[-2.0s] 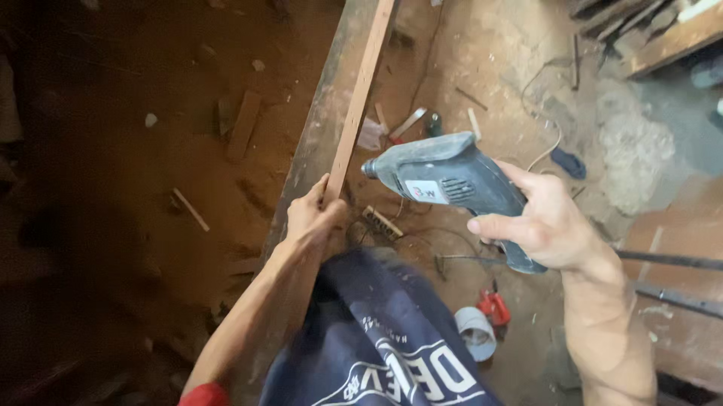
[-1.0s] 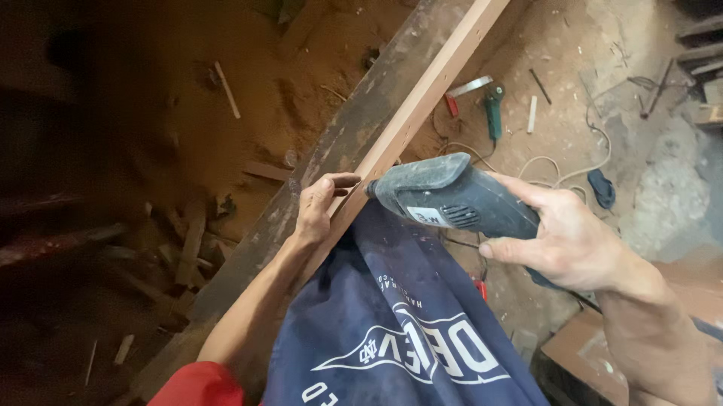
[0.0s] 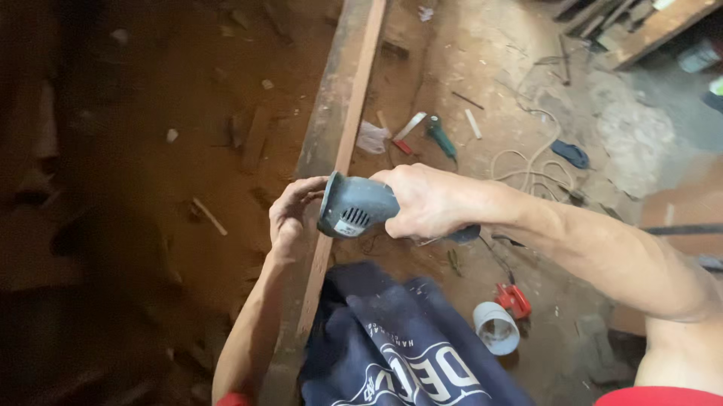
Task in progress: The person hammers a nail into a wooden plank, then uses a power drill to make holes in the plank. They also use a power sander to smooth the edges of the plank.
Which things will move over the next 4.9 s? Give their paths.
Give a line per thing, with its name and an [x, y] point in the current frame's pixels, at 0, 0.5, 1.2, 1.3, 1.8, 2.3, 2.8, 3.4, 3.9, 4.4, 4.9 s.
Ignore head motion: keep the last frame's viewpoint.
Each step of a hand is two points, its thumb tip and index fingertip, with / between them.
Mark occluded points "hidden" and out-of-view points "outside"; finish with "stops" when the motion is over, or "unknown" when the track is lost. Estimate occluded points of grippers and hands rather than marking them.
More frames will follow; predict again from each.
gray power drill: [361, 205] [386, 199] [404, 202] [397, 205] [369, 222] [373, 232] [391, 242] [398, 199] [508, 95] [489, 99] [453, 85]
wide wooden plank with pale end: [345, 152] [332, 119] [332, 119] [332, 119] [332, 119] [332, 119] [332, 119] [332, 119] [356, 108] [330, 90] [316, 100]
left hand: [297, 222]/[322, 181] [339, 194]/[350, 164] [337, 206]/[353, 175] [335, 206]/[350, 172] [329, 210]/[337, 176] [327, 220]/[337, 182] [330, 231]/[334, 190] [327, 191]/[351, 160] [365, 154]/[334, 129] [335, 184]/[319, 147] [329, 187]/[318, 154]
right hand: [390, 228]/[362, 196] [383, 238]/[365, 192] [377, 244]/[369, 202] [378, 236]/[367, 197] [379, 244]/[372, 176] [385, 250]/[374, 178] [381, 262]/[376, 183] [385, 235]/[368, 171] [540, 116]/[528, 65] [523, 89]/[514, 80] [485, 63]/[469, 71]

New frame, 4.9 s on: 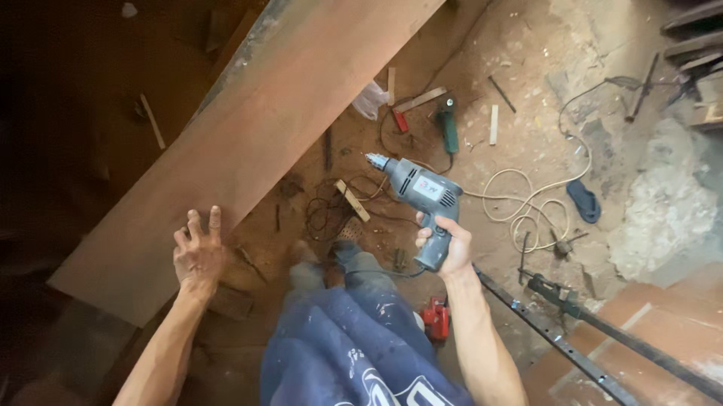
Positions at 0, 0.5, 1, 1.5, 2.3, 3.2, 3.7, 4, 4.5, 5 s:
gray power drill: [427, 194] [416, 178] [372, 174] [367, 165] hidden [344, 184] stops
wide wooden plank with pale end: [254, 141] [260, 129] [270, 99] [270, 99] [355, 185] [242, 234] [232, 348] [224, 327] [178, 331] [141, 293]
left hand: [211, 243]/[213, 206] [233, 228]/[221, 184] [377, 220]/[375, 220] [361, 216]/[358, 217] [339, 156]/[308, 133] [246, 282]/[235, 293] [229, 353]/[214, 359] [213, 340]/[205, 339] [177, 329]/[176, 324] [162, 392]/[156, 385]
right hand: [440, 218]/[424, 212] [421, 204]/[412, 198] [371, 195]/[360, 182] [352, 184]/[354, 176] [393, 196]/[390, 181] [283, 244]/[278, 241] [247, 328]/[242, 324] [227, 296]/[225, 287] [196, 311]/[194, 284] [104, 394]/[93, 378]

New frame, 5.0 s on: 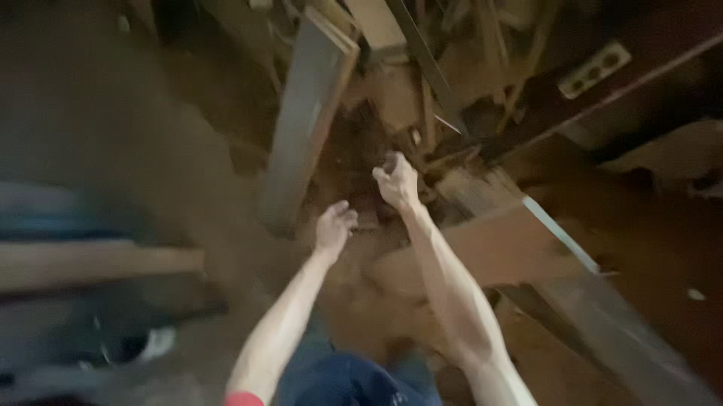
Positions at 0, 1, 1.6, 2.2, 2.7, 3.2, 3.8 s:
wide wooden plank with pale end: [503, 248] [503, 248] [503, 248] [503, 248] [503, 248] [506, 270] [467, 227]
long tan wooden plank: [303, 118] [306, 187] [276, 293] [487, 340] outside outside [695, 360]
left hand: [347, 214]/[349, 201] [330, 181]/[310, 190] [258, 344]/[292, 295] [404, 328]/[400, 294] [610, 271]/[612, 255] [543, 276]/[545, 228] [475, 203]/[473, 183]
right hand: [375, 167]/[389, 152] [327, 229]/[337, 208] [311, 293]/[317, 243] [535, 391]/[583, 402] outside [694, 355]/outside [647, 322]/[684, 330]

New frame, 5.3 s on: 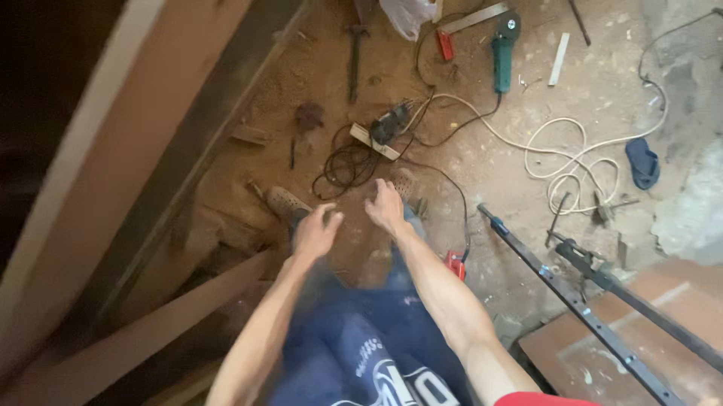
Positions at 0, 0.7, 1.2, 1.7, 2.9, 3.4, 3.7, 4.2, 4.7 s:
long tan wooden plank: [124, 158] [124, 158] [124, 158] [133, 90] [165, 111] [170, 123] [174, 139] [176, 104] [207, 77]
claw hammer: [354, 61] [346, 48] [388, 69] [368, 26] outside outside outside outside outside
left hand: [338, 215]/[332, 207] [360, 136]/[357, 141] [378, 137]/[379, 143] [175, 11]/outside outside [239, 13]/[193, 1] [238, 17]/[189, 6] [228, 21]/[174, 15] [227, 31]/[175, 17]
right hand: [368, 200]/[376, 181] [350, 94]/[354, 78] [387, 106]/[388, 105] [352, 35]/[339, 8] outside outside outside outside outside

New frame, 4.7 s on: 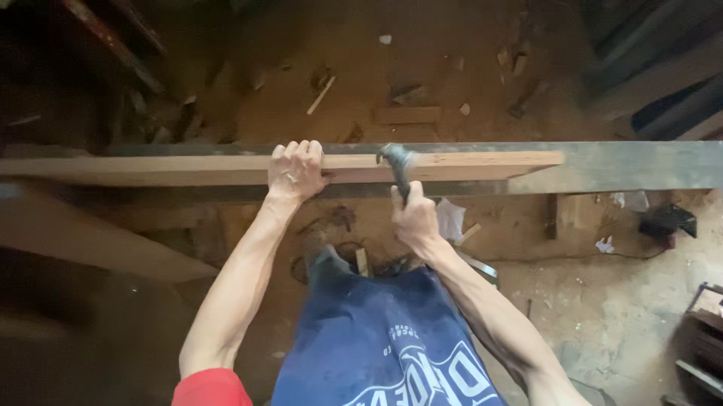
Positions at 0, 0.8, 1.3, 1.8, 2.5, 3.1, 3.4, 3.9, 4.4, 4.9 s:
long tan wooden plank: [288, 169] [356, 165] [374, 148] [412, 154] [422, 152] [431, 158] [434, 159] [428, 152] [398, 142] [371, 154]
claw hammer: [400, 177] [399, 157] [427, 142] [348, 169] [323, 152] [290, 176] [299, 160] [388, 166] [351, 163] [403, 165]
left hand: [330, 176]/[316, 156] [312, 172]/[281, 164] [291, 150]/[281, 135] [251, 154]/[255, 154] [224, 143]/[235, 137] [225, 135]/[236, 121] [220, 133]/[223, 113] [255, 146]/[264, 152] [281, 150]/[279, 151] [307, 169]/[292, 151]
right hand: [401, 188]/[411, 182] [398, 175]/[399, 178] [420, 170]/[404, 155] [357, 175]/[359, 183] [325, 175]/[328, 182] [300, 177]/[304, 188] [287, 178]/[294, 183] [367, 188]/[358, 193] [346, 179]/[349, 185] [401, 176]/[397, 189]

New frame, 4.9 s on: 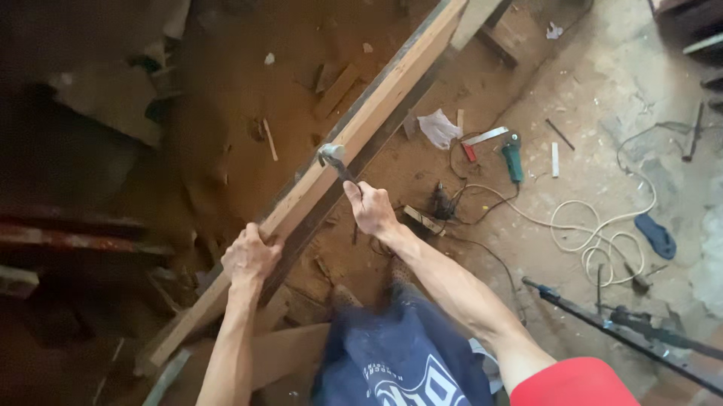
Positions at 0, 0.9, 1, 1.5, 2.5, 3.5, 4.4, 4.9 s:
long tan wooden plank: [322, 180] [282, 230] [278, 230] [262, 243] [241, 251] [227, 256] [255, 182] [255, 182]
claw hammer: [342, 173] [313, 206] [337, 205] [352, 177] [391, 116] [414, 194] [402, 248] [406, 222]
wooden hand plane: [327, 262] [327, 262] [327, 262] [327, 262] [327, 262] [327, 262] [327, 262] [386, 225]
left hand: [280, 235]/[258, 232] [275, 244]/[253, 244] [269, 251]/[246, 249] [252, 266]/[231, 261] [260, 251]/[234, 250] [261, 267]/[236, 242] [376, 307]/[371, 307] [364, 305]/[352, 310]
right hand: [347, 182]/[354, 192] [329, 206]/[339, 213] [331, 213]/[337, 207] [349, 189]/[354, 195] [387, 129]/[382, 142] [407, 182]/[413, 178] [373, 288]/[380, 274] [369, 259]/[370, 261]

